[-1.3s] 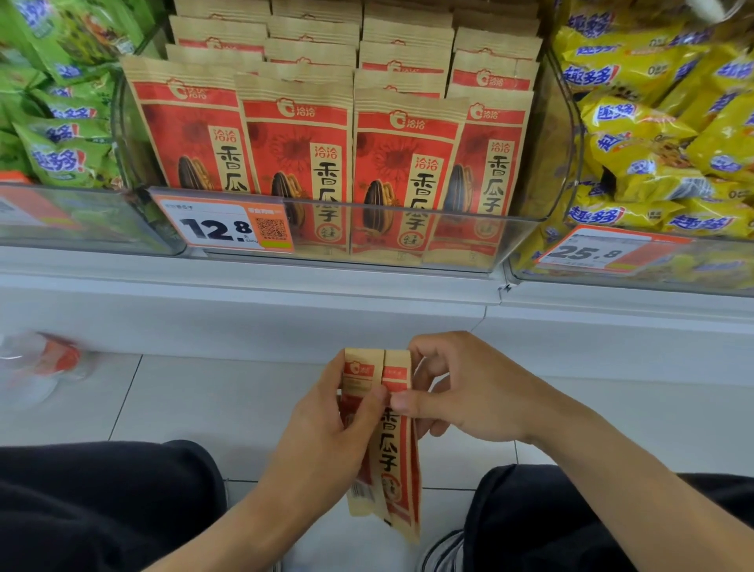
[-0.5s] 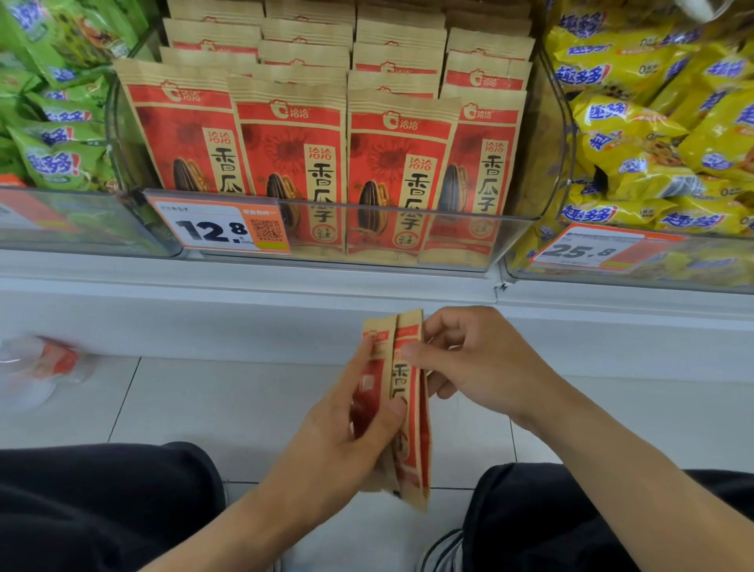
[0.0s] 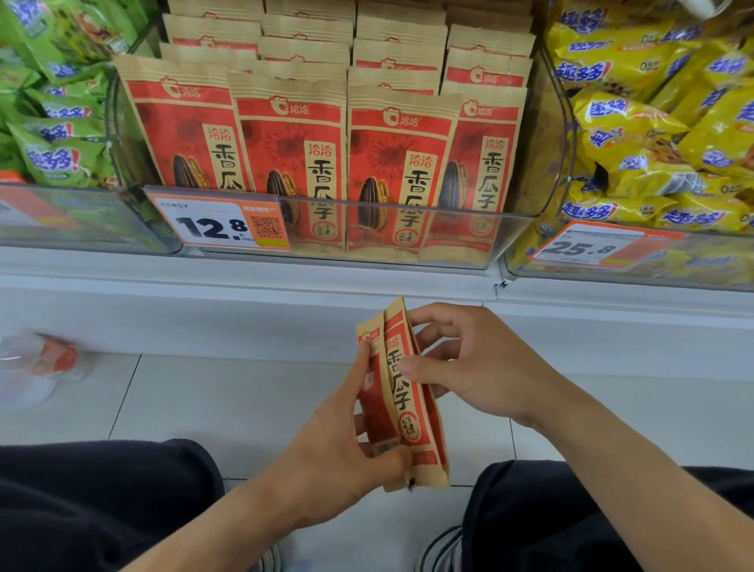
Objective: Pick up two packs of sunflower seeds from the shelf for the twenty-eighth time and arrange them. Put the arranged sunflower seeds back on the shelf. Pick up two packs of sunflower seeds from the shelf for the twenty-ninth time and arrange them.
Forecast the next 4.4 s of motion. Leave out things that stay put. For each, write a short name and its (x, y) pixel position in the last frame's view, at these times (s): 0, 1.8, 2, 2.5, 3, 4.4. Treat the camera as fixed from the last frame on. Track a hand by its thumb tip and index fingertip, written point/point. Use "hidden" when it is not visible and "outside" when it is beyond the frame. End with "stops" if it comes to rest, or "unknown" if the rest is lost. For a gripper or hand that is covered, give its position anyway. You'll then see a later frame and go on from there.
red and tan sunflower seed pack: (401, 395) (556, 105) (593, 85) (490, 183) (500, 202) (492, 210)
red and tan sunflower seed pack: (477, 175) (477, 175) (477, 175) (477, 175) (483, 129) (382, 377)
left hand: (415, 446)/(368, 329) (417, 170)/(432, 59) (405, 179)/(425, 80) (476, 158)/(476, 108) (474, 154)/(479, 151) (333, 302)/(348, 308)
right hand: (397, 363)/(390, 331) (595, 105)/(639, 10) (634, 83)/outside (519, 139)/(499, 112) (529, 75)/(506, 30) (397, 283)/(389, 302)

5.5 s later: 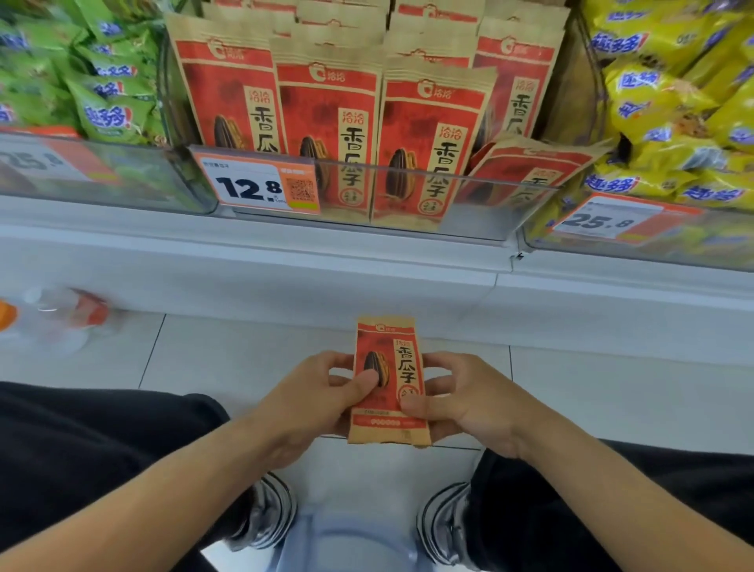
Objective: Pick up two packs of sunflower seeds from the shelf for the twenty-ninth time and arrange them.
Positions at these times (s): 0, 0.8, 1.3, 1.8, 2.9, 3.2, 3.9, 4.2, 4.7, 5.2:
red and tan sunflower seed pack: (389, 380) (382, 357) (387, 391) (385, 398) (389, 343) (390, 343) (386, 365) (384, 364) (378, 377) (382, 383)
left hand: (380, 381)/(373, 368) (341, 320)/(349, 329) (371, 353)/(376, 361) (373, 352)/(378, 365) (376, 370)/(382, 386) (380, 362)/(380, 368) (358, 349)/(372, 351) (353, 339)/(358, 325) (394, 331)/(374, 304) (376, 324)/(400, 329)
right hand: (397, 406)/(397, 368) (409, 407)/(386, 353) (377, 356)/(387, 358) (393, 354)/(392, 368) (388, 376)/(400, 391) (388, 376)/(401, 388) (405, 340)/(418, 338) (415, 324)/(418, 328) (404, 330)/(397, 335) (402, 332)/(394, 338)

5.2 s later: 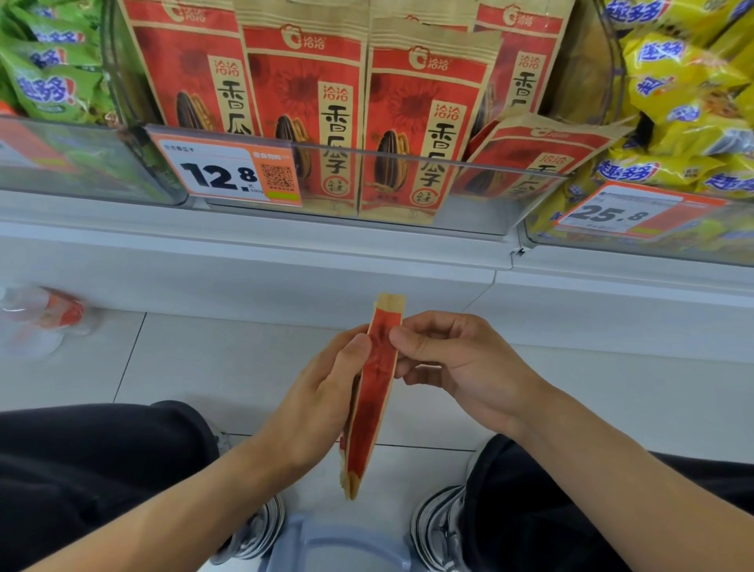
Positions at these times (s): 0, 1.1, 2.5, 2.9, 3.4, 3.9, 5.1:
red and tan sunflower seed pack: (371, 393) (386, 340) (372, 376) (374, 382) (371, 400) (375, 408) (397, 361)
left hand: (364, 329)/(392, 332) (379, 378)/(383, 393) (343, 352)/(364, 348) (334, 336)/(330, 304) (360, 340)/(364, 314) (355, 342)/(381, 348) (403, 412)/(374, 303)
right hand: (393, 338)/(385, 344) (388, 365)/(397, 366) (391, 357)/(405, 345) (400, 338)/(406, 337) (375, 355)/(385, 353) (373, 361)/(381, 357) (396, 346)/(392, 292)

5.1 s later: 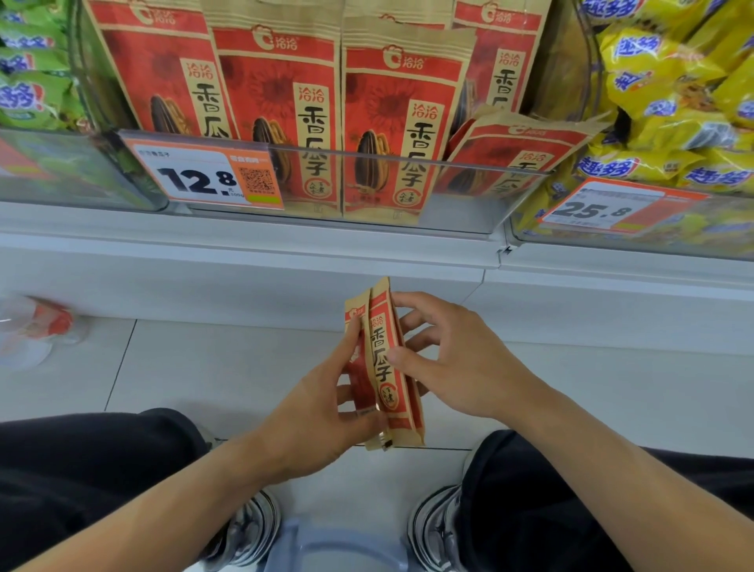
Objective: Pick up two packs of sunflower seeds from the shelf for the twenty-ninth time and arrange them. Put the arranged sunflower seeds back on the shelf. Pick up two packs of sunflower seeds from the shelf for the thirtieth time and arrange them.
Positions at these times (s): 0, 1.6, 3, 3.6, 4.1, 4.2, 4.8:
red and tan sunflower seed pack: (509, 159) (509, 159) (518, 146) (514, 152) stops
red and tan sunflower seed pack: (384, 363) outside (537, 105) stops
red and tan sunflower seed pack: (495, 65) (495, 65) (497, 59) (573, 6) (476, 232) (422, 322) (380, 340)
left hand: (392, 414)/(361, 305) (491, 116)/(468, 83) (482, 99)/(485, 86) (447, 96)/(467, 31) (294, 90)/(385, 125) (386, 174)/(416, 228) (343, 288)/(347, 272)
right hand: (383, 348)/(378, 293) outside (518, 48)/outside outside (591, 52)/(624, 7) (462, 192)/(467, 176) (431, 246)/(419, 257)

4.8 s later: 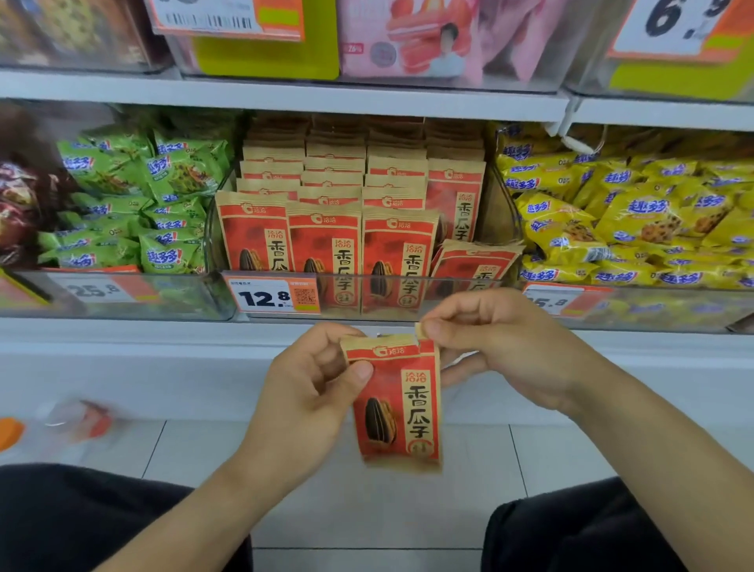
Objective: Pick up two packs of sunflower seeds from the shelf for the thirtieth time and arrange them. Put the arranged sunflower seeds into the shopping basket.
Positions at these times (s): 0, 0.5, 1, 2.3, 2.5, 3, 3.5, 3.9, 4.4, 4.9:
red and tan sunflower seed pack: (397, 401) (416, 377) (452, 451) outside outside hidden hidden hidden hidden hidden
left hand: (371, 361)/(374, 351) (391, 358)/(398, 361) (427, 349)/(424, 367) (729, 363)/(713, 382) outside unknown
right hand: (425, 332)/(418, 339) (450, 327)/(446, 336) (473, 362)/(474, 346) outside outside unknown

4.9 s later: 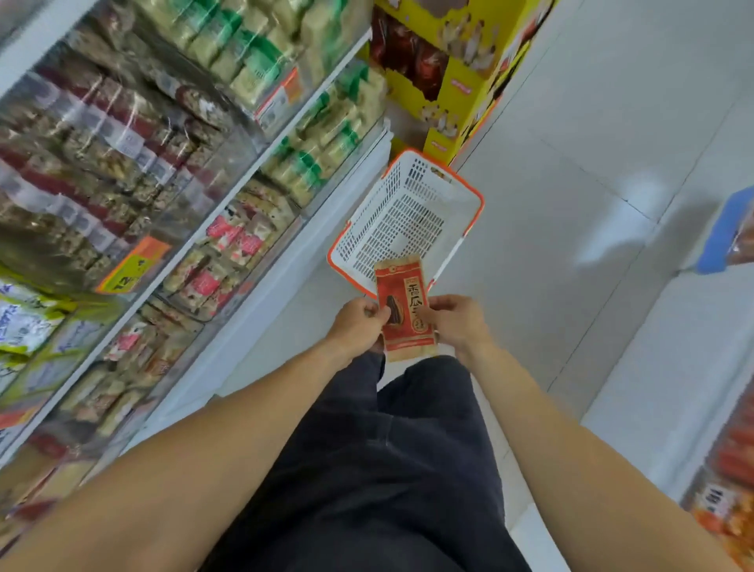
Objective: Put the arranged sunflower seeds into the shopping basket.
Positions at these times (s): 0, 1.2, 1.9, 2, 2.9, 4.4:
red and tan sunflower seed pack: (405, 309) (399, 276) (413, 269) (413, 269) hidden hidden
left hand: (387, 303)/(387, 313) (387, 301)/(383, 303) (442, 370)/(449, 366) (465, 384)/(471, 381) outside outside
right hand: (418, 309)/(419, 307) (400, 266)/(397, 271) (445, 266)/(456, 269) (453, 271)/(466, 272) outside outside

